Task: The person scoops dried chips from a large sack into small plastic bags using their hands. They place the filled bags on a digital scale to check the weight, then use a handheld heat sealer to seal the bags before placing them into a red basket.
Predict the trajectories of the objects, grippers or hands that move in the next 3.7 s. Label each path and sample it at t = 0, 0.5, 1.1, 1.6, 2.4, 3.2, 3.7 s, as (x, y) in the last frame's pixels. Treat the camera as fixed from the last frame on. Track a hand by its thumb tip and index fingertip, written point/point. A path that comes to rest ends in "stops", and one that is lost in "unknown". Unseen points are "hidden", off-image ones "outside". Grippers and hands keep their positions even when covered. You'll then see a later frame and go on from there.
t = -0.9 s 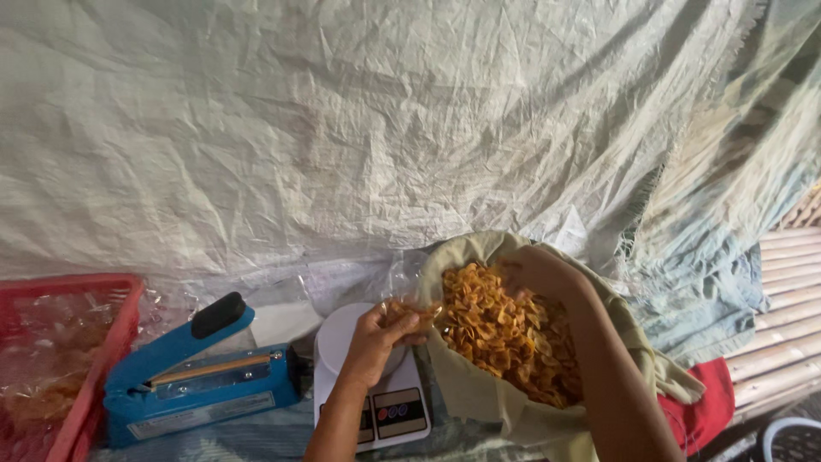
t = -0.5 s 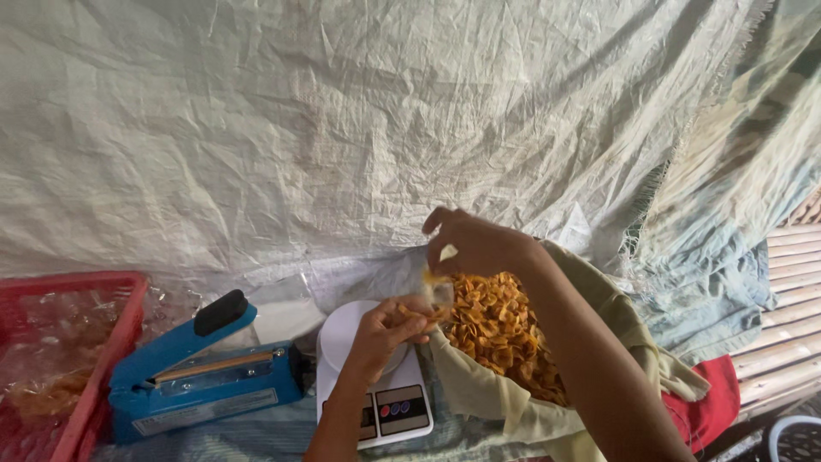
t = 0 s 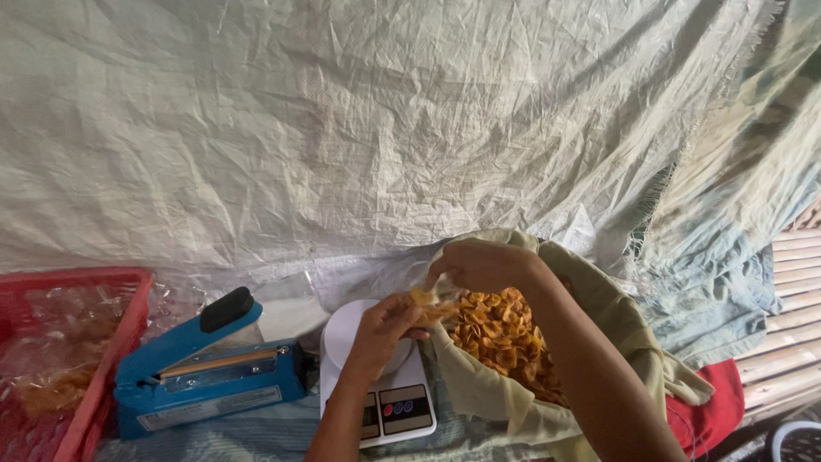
right hand: (448, 282)/(426, 289) (465, 281)/(444, 272) (514, 306)/(513, 305) (504, 285)/(504, 283) (504, 282)/(507, 277) (444, 282)/(436, 276) (455, 244)/(446, 241)

